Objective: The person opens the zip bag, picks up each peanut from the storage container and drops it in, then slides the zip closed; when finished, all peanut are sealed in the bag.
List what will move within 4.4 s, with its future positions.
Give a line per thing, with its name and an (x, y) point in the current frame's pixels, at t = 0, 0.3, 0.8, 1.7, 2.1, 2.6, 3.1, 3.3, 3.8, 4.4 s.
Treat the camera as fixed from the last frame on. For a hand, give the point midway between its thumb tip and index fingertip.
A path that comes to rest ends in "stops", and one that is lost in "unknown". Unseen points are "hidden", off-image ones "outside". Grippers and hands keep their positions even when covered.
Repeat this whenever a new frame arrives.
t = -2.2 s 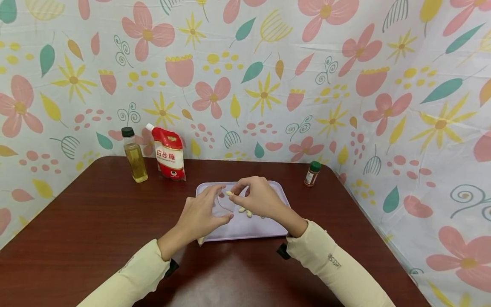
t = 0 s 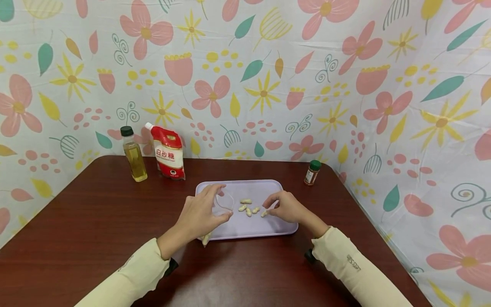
peanut in shell: (265, 214) (264, 214) (262, 213) (257, 207) (251, 199) (235, 195) hidden hidden hidden hidden
right hand: (274, 210) (274, 212) (272, 214) (266, 209) (258, 202) (244, 198) (240, 198) (245, 198) (256, 203) (262, 209)

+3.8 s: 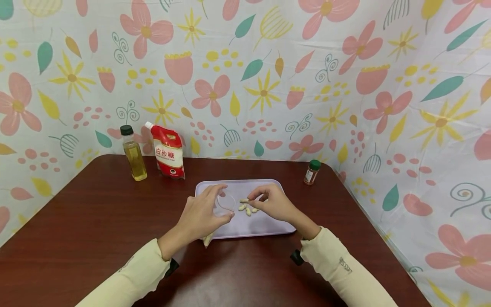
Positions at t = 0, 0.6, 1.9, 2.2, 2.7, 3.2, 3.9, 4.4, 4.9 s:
peanut in shell: (254, 210) (254, 210) (249, 202) (244, 194) (237, 192) hidden hidden hidden hidden
right hand: (256, 202) (262, 208) (257, 205) (253, 198) (246, 196) (248, 195) (256, 205) (256, 211) (255, 213)

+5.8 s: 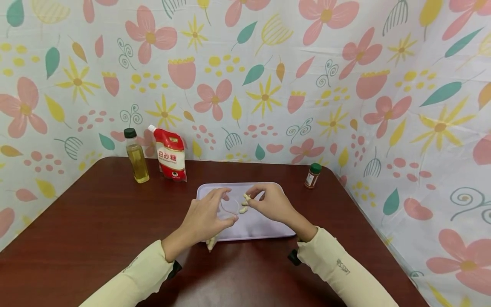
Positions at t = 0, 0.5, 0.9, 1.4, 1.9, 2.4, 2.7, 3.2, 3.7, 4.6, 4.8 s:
peanut in shell: (247, 197) (232, 195) hidden hidden hidden hidden hidden hidden hidden hidden hidden
peanut in shell: (243, 211) (243, 211) (243, 211) (243, 211) (243, 210) (242, 211) (242, 212) (244, 205) (245, 191) hidden hidden
right hand: (254, 199) (242, 197) (245, 198) (251, 204) (252, 210) (251, 212) (251, 213) (251, 207) (253, 194) (242, 198) (244, 197)

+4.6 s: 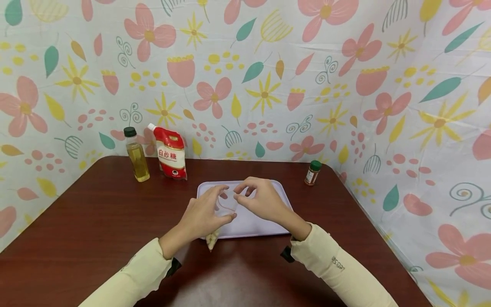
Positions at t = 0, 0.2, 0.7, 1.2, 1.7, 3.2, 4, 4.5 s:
peanut in shell: (246, 202) (246, 202) (246, 202) (246, 202) (246, 202) (246, 199) (241, 186) (230, 191)
right hand: (243, 195) (244, 194) (249, 194) (252, 193) (254, 196) (255, 200) (252, 191) (243, 196)

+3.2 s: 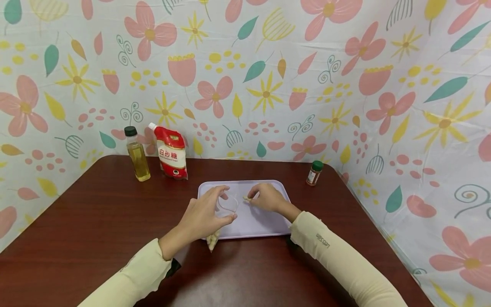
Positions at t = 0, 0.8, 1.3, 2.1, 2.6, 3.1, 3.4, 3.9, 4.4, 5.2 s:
clear zip bag: (221, 218) (221, 217) (221, 215) (223, 214) (226, 210) (228, 206) (228, 207) (230, 208) (234, 210) (244, 206)
peanut in shell: (247, 200) (242, 187) (231, 192) (259, 197) (271, 200) (271, 203) (271, 204) (270, 202) (265, 190) hidden
left hand: (241, 201) (240, 201) (240, 200) (242, 199) (244, 195) (244, 191) (246, 192) (248, 192) (252, 194) (259, 191)
right hand: (256, 201) (253, 192) (244, 197) (266, 195) (281, 199) (279, 203) (277, 204) (276, 201) (270, 192) (259, 189)

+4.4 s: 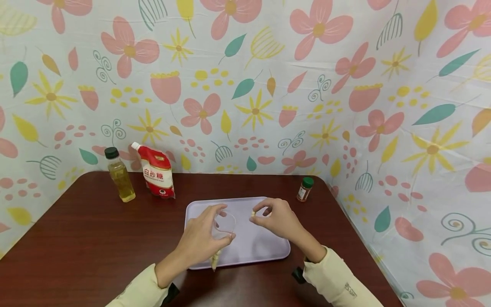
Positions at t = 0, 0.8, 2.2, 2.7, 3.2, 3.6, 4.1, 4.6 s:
clear zip bag: (221, 238) (230, 236) (239, 234) (239, 231) (239, 229) (238, 230) (234, 226) (232, 228)
right hand: (258, 216) (246, 218) (263, 221) (264, 215) (264, 209) (265, 210) (246, 207) (236, 215)

